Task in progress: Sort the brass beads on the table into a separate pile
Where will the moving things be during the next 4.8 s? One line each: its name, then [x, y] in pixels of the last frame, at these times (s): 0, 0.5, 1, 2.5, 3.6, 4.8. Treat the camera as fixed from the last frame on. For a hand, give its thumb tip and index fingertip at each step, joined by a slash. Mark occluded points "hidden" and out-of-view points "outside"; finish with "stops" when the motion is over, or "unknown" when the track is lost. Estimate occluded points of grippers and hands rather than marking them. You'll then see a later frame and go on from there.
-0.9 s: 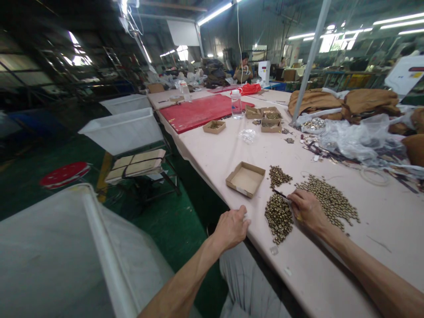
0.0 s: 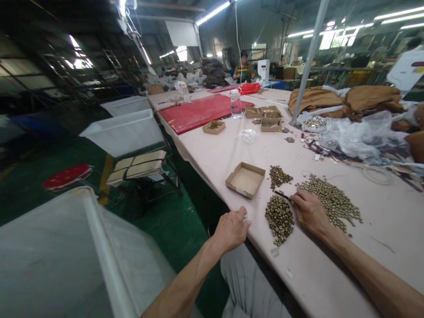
thin black sorting stick: [284, 196] [284, 196] [292, 191] [302, 217] [300, 214] [306, 233]
right hand: [295, 204]/[289, 200] [295, 204]/[289, 200] [303, 202]/[298, 198] [312, 231]/[307, 226] [310, 230]/[305, 225] [318, 247]/[313, 241]

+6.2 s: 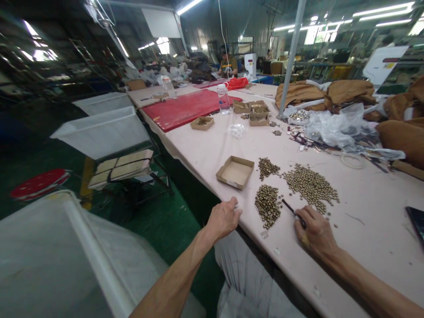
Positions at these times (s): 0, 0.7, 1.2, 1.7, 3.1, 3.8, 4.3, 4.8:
thin black sorting stick: [291, 209] [288, 201] [293, 207] [288, 216] [292, 198] [282, 198] [284, 194] [282, 190]
right hand: [299, 221]/[295, 216] [296, 213]/[292, 209] [305, 219]/[300, 214] [298, 226]/[292, 221] [300, 209]/[297, 205] [290, 208]/[287, 205] [290, 204]/[287, 201] [290, 203]/[287, 203]

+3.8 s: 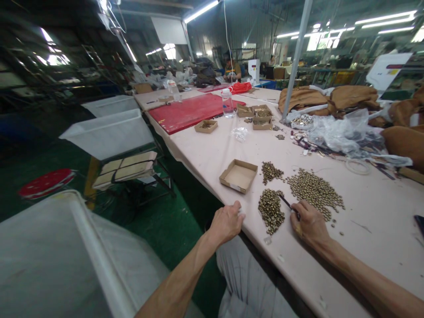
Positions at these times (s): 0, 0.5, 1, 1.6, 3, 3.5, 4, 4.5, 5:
thin black sorting stick: [286, 202] [288, 199] [287, 194] [286, 195] [282, 199] [283, 196] [287, 186] [292, 225] [299, 246]
right hand: [295, 213]/[292, 210] [295, 209]/[292, 205] [295, 208]/[292, 208] [294, 207]/[291, 205] [291, 210]/[288, 206] [290, 206]/[287, 203] [295, 196]/[290, 193] [305, 240]/[300, 233] [317, 261]/[309, 252]

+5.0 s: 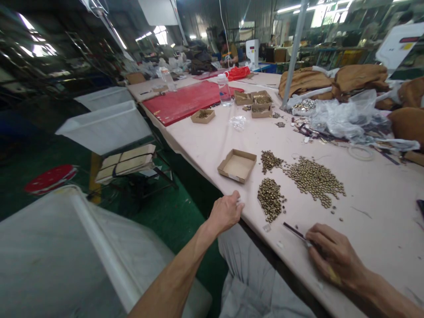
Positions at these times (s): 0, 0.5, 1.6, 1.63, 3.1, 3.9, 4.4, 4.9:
thin black sorting stick: [295, 232] [293, 215] [290, 206] [290, 205] [289, 201] [294, 198] [288, 206] [287, 204]
right hand: [313, 246]/[306, 238] [308, 227]/[301, 220] [305, 221]/[298, 216] [305, 221]/[298, 215] [300, 214]/[295, 208] [305, 210]/[301, 205] [301, 219]/[295, 214] [298, 215]/[292, 210]

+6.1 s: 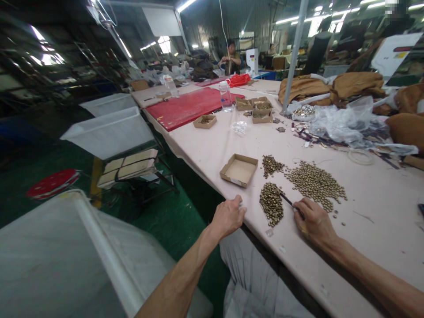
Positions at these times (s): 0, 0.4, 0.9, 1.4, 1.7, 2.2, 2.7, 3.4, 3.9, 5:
thin black sorting stick: [288, 201] [290, 201] [290, 200] [298, 193] [287, 198] [285, 195] [286, 192] [292, 186] [279, 188] [290, 184]
right hand: [299, 212]/[294, 208] [301, 213]/[296, 209] [300, 212]/[296, 210] [305, 204]/[302, 200] [298, 209]/[294, 205] [292, 205]/[288, 202] [294, 203]/[291, 200] [299, 195]/[296, 191] [287, 197]/[284, 195] [299, 196]/[295, 191]

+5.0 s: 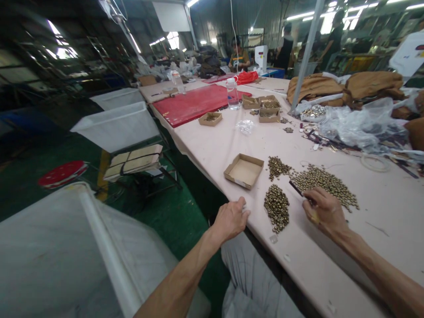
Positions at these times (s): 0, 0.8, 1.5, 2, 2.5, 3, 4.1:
thin black sorting stick: [297, 190] [302, 227] [304, 224] [305, 219] [305, 218] [303, 217] [301, 213]
right hand: [307, 203]/[303, 198] [316, 244]/[311, 237] [317, 242]/[311, 234] [318, 237]/[313, 231] [316, 235]/[310, 227] [314, 233]/[309, 226] [313, 228]/[308, 225]

